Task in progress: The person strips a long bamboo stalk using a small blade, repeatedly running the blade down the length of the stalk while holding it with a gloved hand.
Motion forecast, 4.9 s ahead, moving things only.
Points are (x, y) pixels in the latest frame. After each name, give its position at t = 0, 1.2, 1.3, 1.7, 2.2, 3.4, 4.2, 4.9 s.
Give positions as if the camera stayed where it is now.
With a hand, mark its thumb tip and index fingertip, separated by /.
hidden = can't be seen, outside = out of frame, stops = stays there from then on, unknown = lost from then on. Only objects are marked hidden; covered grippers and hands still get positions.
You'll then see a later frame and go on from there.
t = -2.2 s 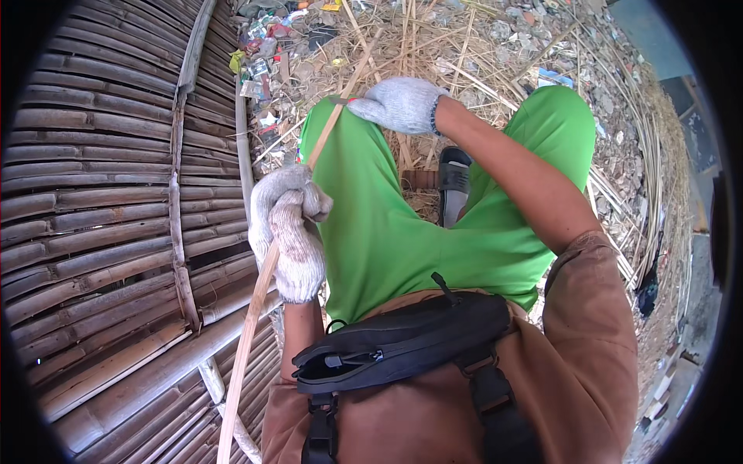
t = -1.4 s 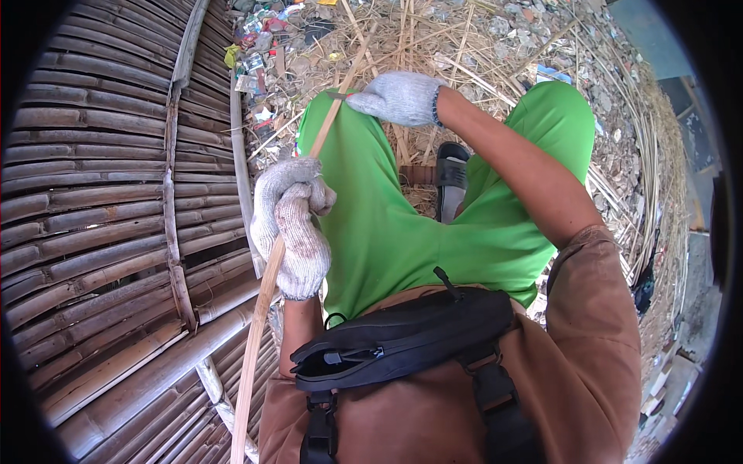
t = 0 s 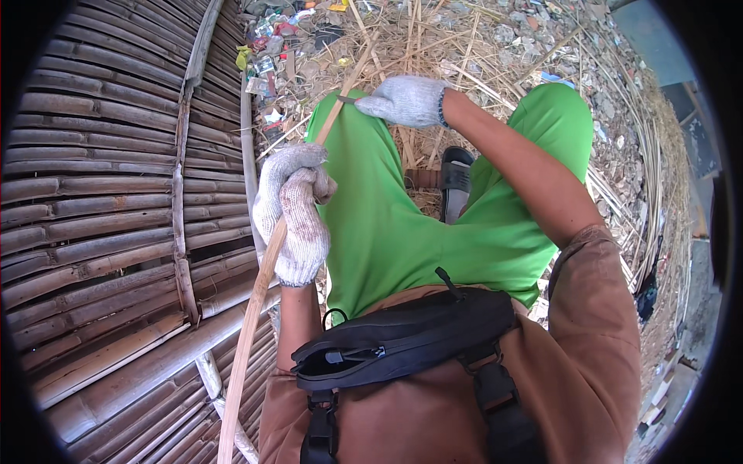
long thin bamboo strip: (276, 241) (300, 263) (303, 258) (301, 272) (310, 210) (305, 215) (286, 285) (289, 283)
left hand: (306, 171)/(311, 152) (322, 198)/(324, 173) (324, 197)/(327, 172) (319, 206)/(322, 183) (288, 248)/(288, 225) (293, 256)/(291, 233) (321, 220)/(327, 204) (332, 225)/(338, 210)

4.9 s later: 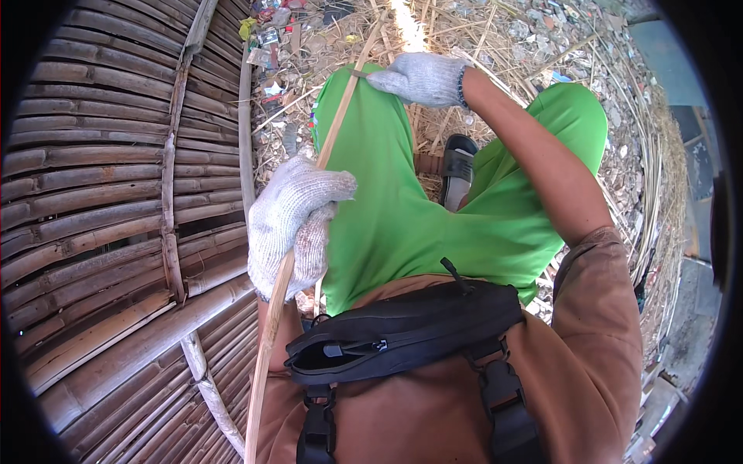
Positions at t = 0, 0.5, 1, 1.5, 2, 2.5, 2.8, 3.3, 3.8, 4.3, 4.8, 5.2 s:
long thin bamboo strip: (286, 267) (288, 232) (285, 242) (280, 240) (265, 230) (250, 260) (276, 234) (302, 180) (280, 231) (290, 230) (279, 266) (286, 263)
red utility knife: (365, 75) (353, 79) (359, 79) (356, 76) (385, 40) (358, 86) (354, 87) (365, 70) (353, 86) (347, 96) (361, 79) (349, 93)
left hand: (336, 205)/(344, 189) (317, 297)/(304, 268) (304, 348)/(303, 320) (294, 385)/(277, 365) (244, 351)/(246, 325) (292, 196)/(302, 178) (323, 169)/(331, 154) (320, 232)/(319, 203) (327, 169)/(336, 153) (336, 172)/(344, 153) (326, 201)/(333, 179) (332, 200)/(338, 180)
right hand: (365, 83)/(402, 96) (360, 85)/(399, 95) (359, 85)/(396, 93) (357, 80)/(393, 88) (385, 44)/(412, 58) (359, 91)/(397, 101) (355, 91)/(395, 104) (362, 76)/(402, 90) (352, 88)/(390, 99) (347, 101)/(387, 109) (359, 84)/(395, 93) (349, 98)/(387, 105)

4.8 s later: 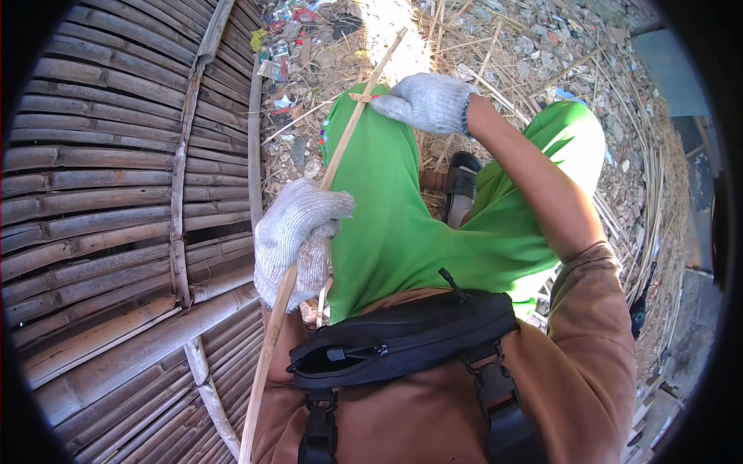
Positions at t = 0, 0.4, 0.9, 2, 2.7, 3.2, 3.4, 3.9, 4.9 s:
long thin bamboo strip: (289, 278) (296, 275) (317, 223) (317, 228) (314, 238) (317, 249) (312, 251) (243, 206) (386, 111)
red utility knife: (370, 99) (358, 113) (359, 106) (363, 107) (366, 108) (365, 97) (380, 85) (402, 8) (437, 22)
left hand: (336, 219)/(343, 198) (342, 218)/(347, 198) (339, 271)/(338, 249) (344, 291)/(332, 256) (345, 307)/(337, 276) (340, 339)/(337, 309) (320, 385)/(319, 361) (218, 342)/(224, 318) (350, 197)/(335, 165)
right hand: (368, 105)/(403, 113) (358, 118)/(394, 124) (359, 114)/(385, 116) (362, 112)/(396, 119) (364, 115)/(400, 122) (366, 102)/(402, 107) (378, 90)/(409, 98) (404, 12)/(407, 46) (414, 17)/(405, 41)

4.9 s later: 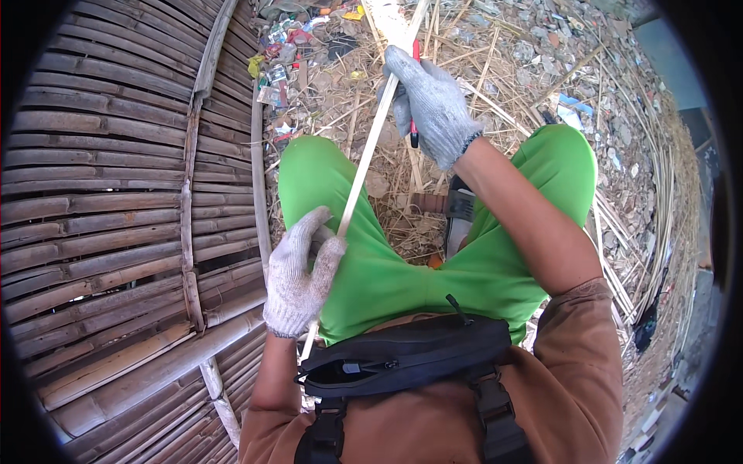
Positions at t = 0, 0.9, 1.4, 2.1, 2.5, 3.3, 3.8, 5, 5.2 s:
long thin bamboo strip: (366, 160) (346, 192) (345, 173) (339, 187) (339, 190) (326, 234) (317, 271) (303, 299) (298, 294)
red utility knife: (416, 56) (380, 141) (371, 149) (367, 156) (369, 153) (368, 152) (367, 152) (373, 119) (382, 101)
left hand: (336, 245)/(322, 214) (338, 208)/(350, 216) (339, 183)/(351, 196) (332, 200)/(346, 214) (330, 203)/(344, 216) (316, 252)/(329, 263) (303, 294)/(317, 305) (289, 331)/(300, 338) (284, 324)/(296, 334)
right hand: (389, 54)/(385, 78) (375, 146)/(396, 137) (369, 160)/(398, 157) (365, 166)/(393, 163) (365, 163)/(393, 162) (363, 165)/(391, 159) (364, 164)/(393, 159) (367, 130)/(397, 124) (374, 114)/(404, 109)

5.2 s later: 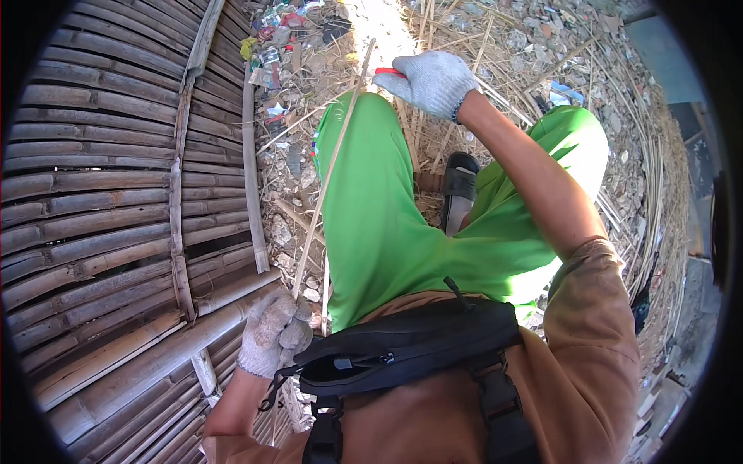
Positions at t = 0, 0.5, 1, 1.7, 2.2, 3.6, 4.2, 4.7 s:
long thin bamboo strip: (301, 269) (305, 255) (323, 245) (333, 194) (345, 151) (340, 175) (326, 224) (316, 267)
red utility knife: (384, 72) (429, 15) (408, 39) (373, 123) (375, 124) (377, 121) stops
left hand: (287, 302)/(299, 315) (291, 298)/(301, 302) (317, 277)/(323, 287) (328, 213)/(337, 228) (342, 163)/(351, 179) (334, 189)/(345, 205) (318, 242)/(330, 257) (305, 289)/(317, 300)
right hand: (377, 82)/(406, 81) (427, 22)/(444, 29) (383, 41)/(383, 57) (367, 134)/(399, 127) (370, 136)/(401, 130) (369, 134)/(403, 132) stops

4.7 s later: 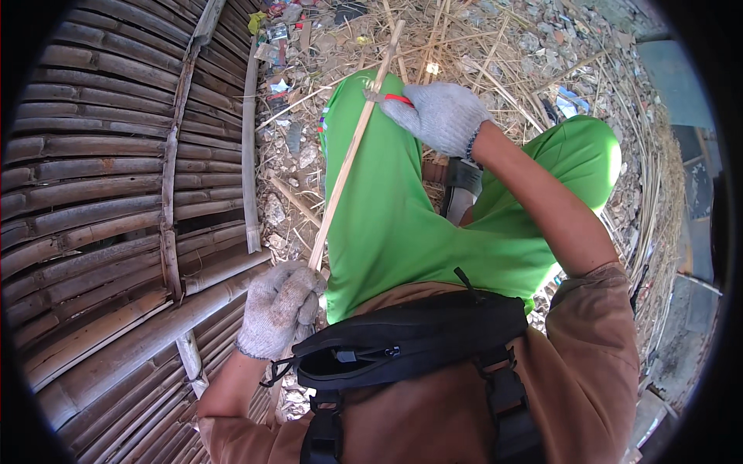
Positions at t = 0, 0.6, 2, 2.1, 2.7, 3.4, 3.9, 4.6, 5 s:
long thin bamboo strip: (319, 246) (309, 265) (359, 149) (357, 152) (353, 158) (324, 230) (312, 267) (336, 170) (340, 176)
red utility knife: (395, 99) (399, 71) (395, 93) (394, 94) (389, 100) (393, 98) (397, 82) (384, 106) (387, 105)
left hand: (306, 269)/(318, 282) (294, 296)/(308, 311) (358, 160)/(358, 177) (357, 164)/(356, 181) (351, 175)/(350, 188) (317, 256)/(319, 263) (302, 304)/(303, 306) (333, 185)/(339, 201) (337, 190)/(343, 208)
right hand: (384, 108)/(416, 113) (388, 79)/(419, 82) (384, 105)/(413, 108) (385, 103)/(414, 107) (383, 111)/(415, 117) (382, 108)/(415, 116) (388, 95)/(418, 103) (376, 114)/(410, 122) (379, 116)/(412, 121)

